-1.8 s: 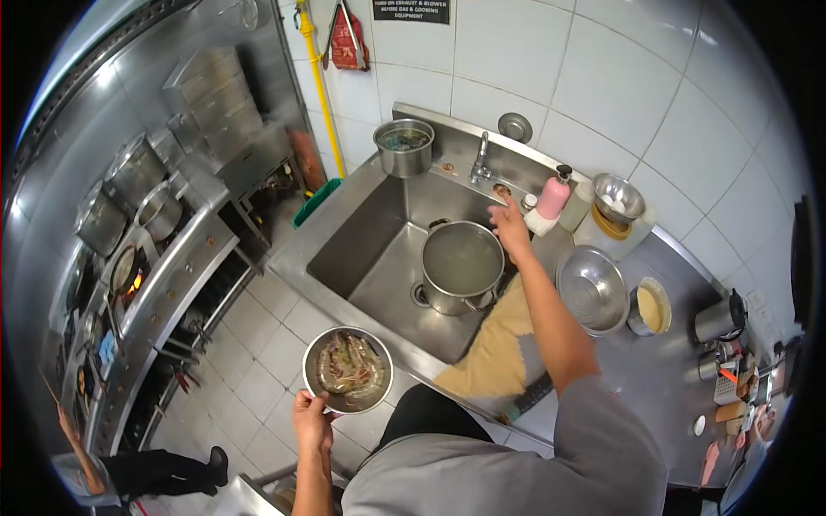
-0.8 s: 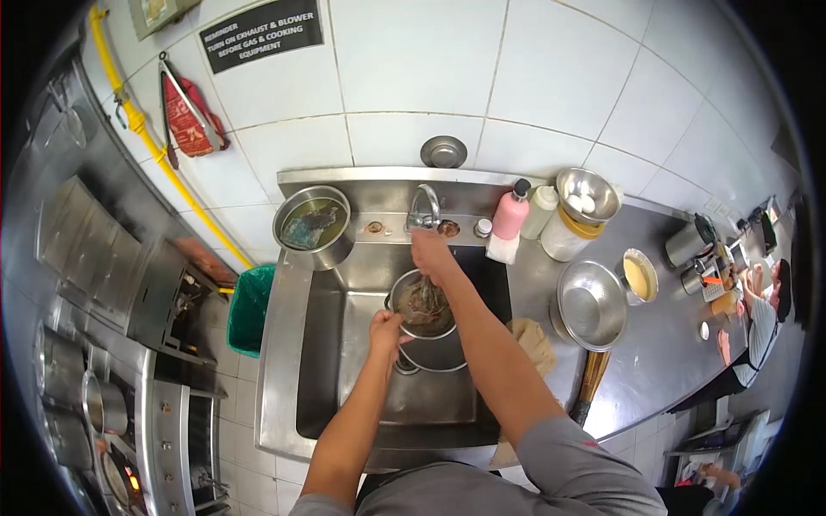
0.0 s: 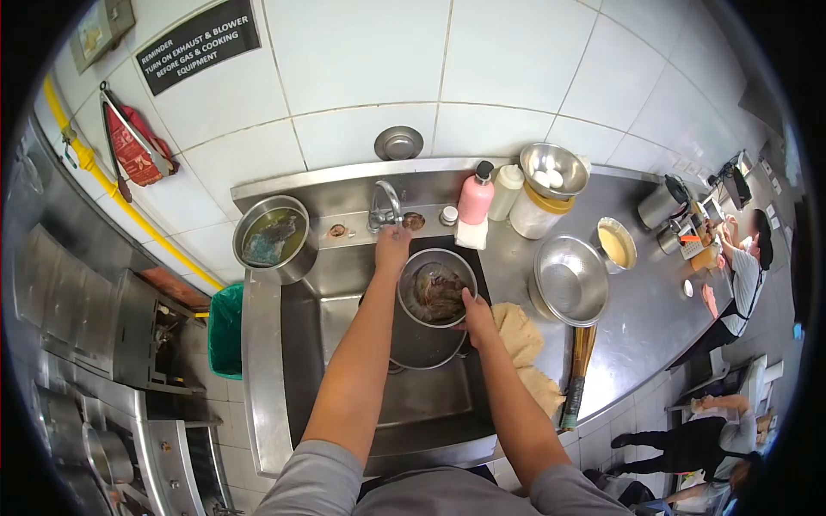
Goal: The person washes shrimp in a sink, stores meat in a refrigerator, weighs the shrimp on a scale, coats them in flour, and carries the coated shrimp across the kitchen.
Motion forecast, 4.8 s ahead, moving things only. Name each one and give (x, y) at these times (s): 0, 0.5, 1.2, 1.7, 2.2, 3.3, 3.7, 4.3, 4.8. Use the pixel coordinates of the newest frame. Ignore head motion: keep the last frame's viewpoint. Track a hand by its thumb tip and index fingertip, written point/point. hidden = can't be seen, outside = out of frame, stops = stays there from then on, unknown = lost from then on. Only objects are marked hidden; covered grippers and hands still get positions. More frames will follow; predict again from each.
steel bowl of shrimp: (436, 288) (412, 292) (386, 293) (387, 284) (381, 288) (380, 278) (353, 285) (414, 260) (396, 277)
left hand: (407, 227)/(401, 228) (419, 224)/(417, 237) (382, 286)/(377, 263) (404, 307)/(370, 261) (405, 288)/(363, 266) (390, 275)/(370, 264) (354, 286)/(367, 274) (395, 246)/(395, 242) (376, 292)/(369, 277)
right hand: (464, 287)/(457, 289) (441, 281)/(437, 281) (417, 276)/(416, 277) (413, 277)/(415, 271) (409, 276)/(413, 267) (411, 284)/(415, 255) (380, 290)/(362, 265) (437, 273)/(434, 263) (423, 277)/(419, 272)

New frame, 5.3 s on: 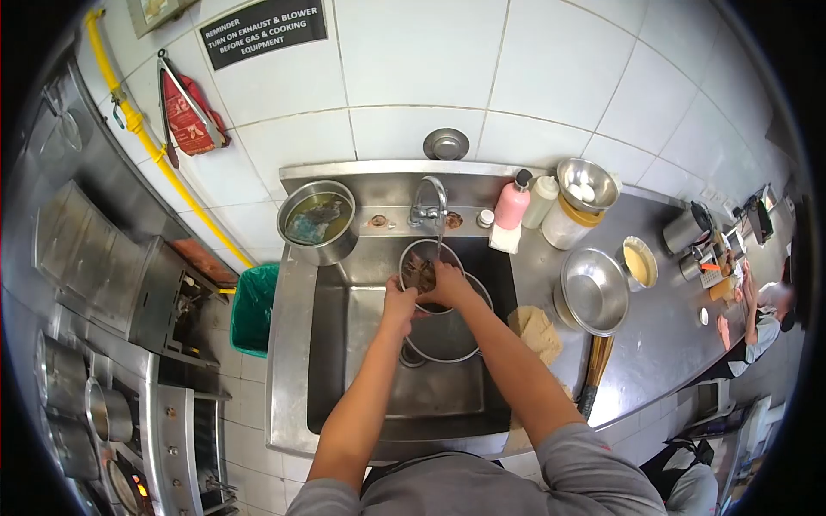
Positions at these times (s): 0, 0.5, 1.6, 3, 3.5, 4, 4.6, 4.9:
steel bowl of shrimp: (430, 275) (442, 279) (427, 278) (436, 269) (443, 252) (428, 268) (445, 272) (453, 280)
left hand: (415, 290)/(405, 273) (430, 293)/(415, 267) (416, 294)/(404, 276) (421, 282)/(411, 264) (434, 269)/(435, 233) (416, 288)/(409, 273) (419, 269)/(420, 264) (433, 270)/(435, 259)
right hand: (420, 296)/(438, 255) (450, 257)/(432, 263) (432, 279)/(428, 254) (433, 291)/(429, 258) (417, 258)/(428, 244) (424, 245)/(427, 237) (414, 246)/(405, 250) (437, 201)/(429, 204)

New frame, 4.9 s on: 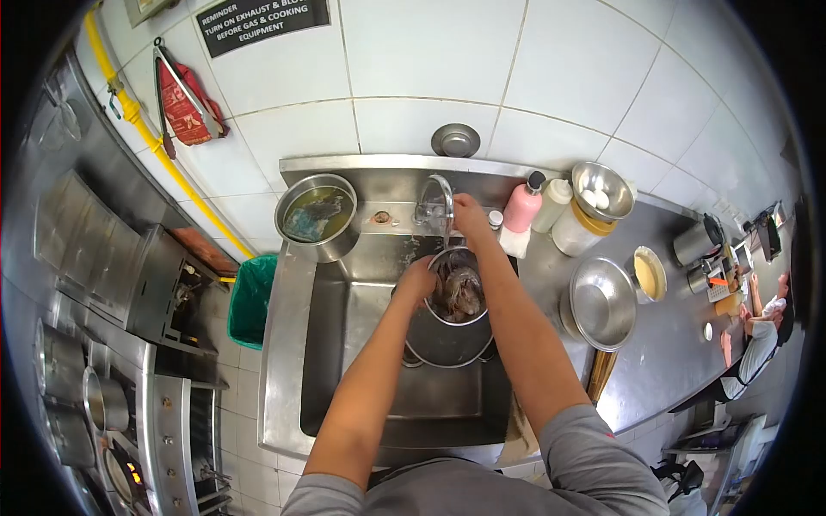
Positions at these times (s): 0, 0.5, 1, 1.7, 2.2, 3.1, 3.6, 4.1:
steel bowl of shrimp: (457, 285) (428, 285) (473, 325) (521, 418) (633, 499) (678, 457) (702, 450) (731, 436)
left hand: (436, 274)/(439, 262) (410, 300)/(404, 281) (478, 324)/(481, 294) (554, 440)/(571, 419) (632, 491)/(650, 476) (677, 454)/(682, 445) (705, 441)/(706, 437) (732, 432)/(734, 428)
right hand: (443, 202)/(435, 204) (446, 208)/(440, 206) (449, 323)/(479, 304) (522, 404)/(536, 387) (639, 496)/(649, 490) (650, 501)/(648, 505) (683, 480)/(685, 477) (725, 456)/(723, 457)

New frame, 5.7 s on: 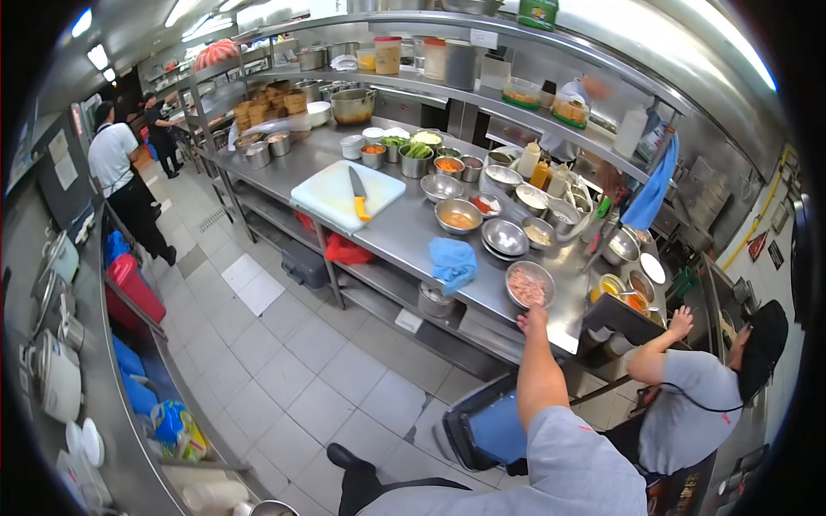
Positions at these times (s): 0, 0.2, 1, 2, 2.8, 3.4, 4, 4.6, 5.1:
steel bowl of shrimp: hidden hidden (172, 258) (149, 192) (167, 139) (205, 105) stops
steel bowl of pink chopped meat: hidden hidden (277, 237) (202, 183) (183, 153) (182, 139) (176, 141) (154, 143) (143, 148)
grey refrigerator door: hidden hidden hidden (110, 143) (110, 143) (110, 143) (110, 143) (110, 143) (84, 184)

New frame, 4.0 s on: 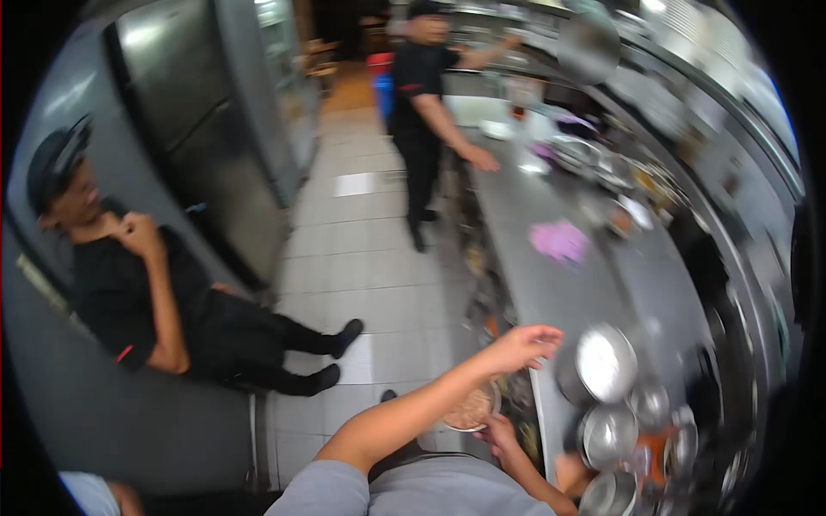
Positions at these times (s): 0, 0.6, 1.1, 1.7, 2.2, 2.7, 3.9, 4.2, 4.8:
steel bowl of pink chopped meat: (470, 405) (357, 228) (320, 167) (253, 215) (199, 268) hidden hidden hidden hidden
grey refrigerator door: (136, 219) (136, 219) (131, 179) (113, 293) (134, 406) (168, 395) (155, 304) (155, 304) hidden
left hand: (550, 345)/(558, 334) (172, 153)/(166, 154) (147, 151)/(142, 155) (168, 182)/(162, 189) (163, 278)/(157, 295) (176, 275)/(172, 292) (378, 254)/(383, 266) (379, 304)/(381, 312) (527, 344)/(525, 355)
right hand: (482, 413)/(479, 412) (375, 232)/(373, 233) (330, 162)/(330, 165) (260, 203)/(263, 207) (204, 260)/(208, 263) (203, 286)/(201, 290) (228, 231)/(226, 238) (221, 273)/(220, 282) (340, 440)/(343, 445)

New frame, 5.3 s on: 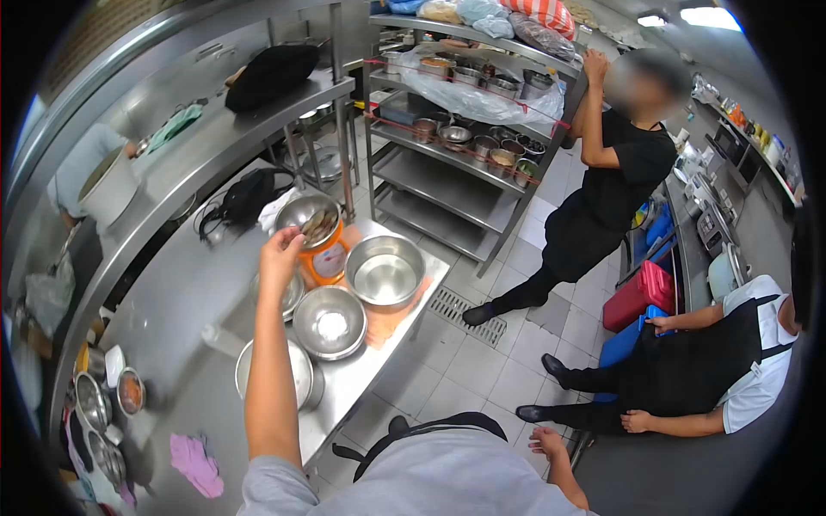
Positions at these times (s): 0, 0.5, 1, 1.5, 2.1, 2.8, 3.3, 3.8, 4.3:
single raw shrimp: hidden hidden hidden (315, 180) (443, 161) (413, 173) (411, 164) (403, 163) (394, 159)
left hand: (301, 234)/(297, 227) (329, 211)/(322, 200) (324, 192)/(320, 189) (318, 180)/(301, 178) (435, 157)/(430, 161) (406, 169)/(400, 170) (405, 162)/(395, 164) (398, 159)/(386, 160) (395, 150)/(374, 152)
right hand: (534, 429)/(533, 428) (499, 197)/(495, 200) (479, 135)/(478, 138) (478, 103)/(472, 104) (447, 158)/(435, 159) (468, 51)/(470, 51) (469, 72)/(469, 70) (465, 70)/(466, 67) (466, 57)/(470, 57)

